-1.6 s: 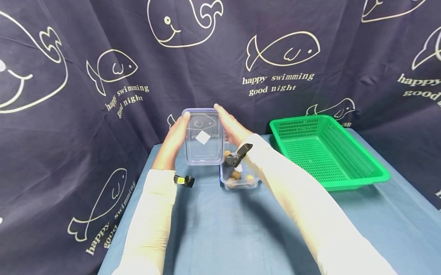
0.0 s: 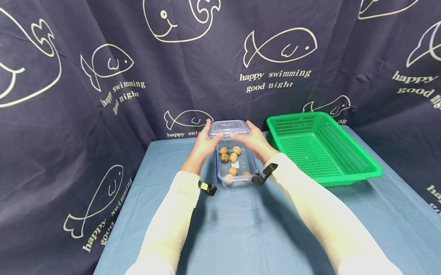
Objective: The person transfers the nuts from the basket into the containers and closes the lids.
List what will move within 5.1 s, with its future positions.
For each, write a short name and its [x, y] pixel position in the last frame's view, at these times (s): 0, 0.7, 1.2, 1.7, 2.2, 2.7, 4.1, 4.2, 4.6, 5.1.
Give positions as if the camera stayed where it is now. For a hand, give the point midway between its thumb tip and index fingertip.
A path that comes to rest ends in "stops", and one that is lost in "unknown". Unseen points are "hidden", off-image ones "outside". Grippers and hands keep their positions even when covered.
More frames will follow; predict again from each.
clear plastic lid with blue trim: [229, 128] [232, 143] [234, 148] [235, 151] [236, 154] stops
left hand: [220, 126] [223, 146] [226, 154] [227, 159] [228, 163] [228, 166] [228, 145] [228, 145] [225, 145] [223, 147]
right hand: [244, 127] [248, 147] [250, 153] [250, 158] [251, 162] [252, 165] [245, 143] [246, 143] [250, 143] [254, 145]

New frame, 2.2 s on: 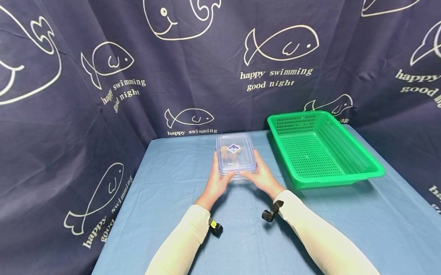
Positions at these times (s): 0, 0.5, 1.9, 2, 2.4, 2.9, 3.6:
left hand: [228, 162] [228, 165] [228, 144] [228, 144] [226, 144] [223, 146] [221, 147]
right hand: [251, 161] [252, 164] [246, 142] [247, 142] [250, 141] [254, 144] [255, 144]

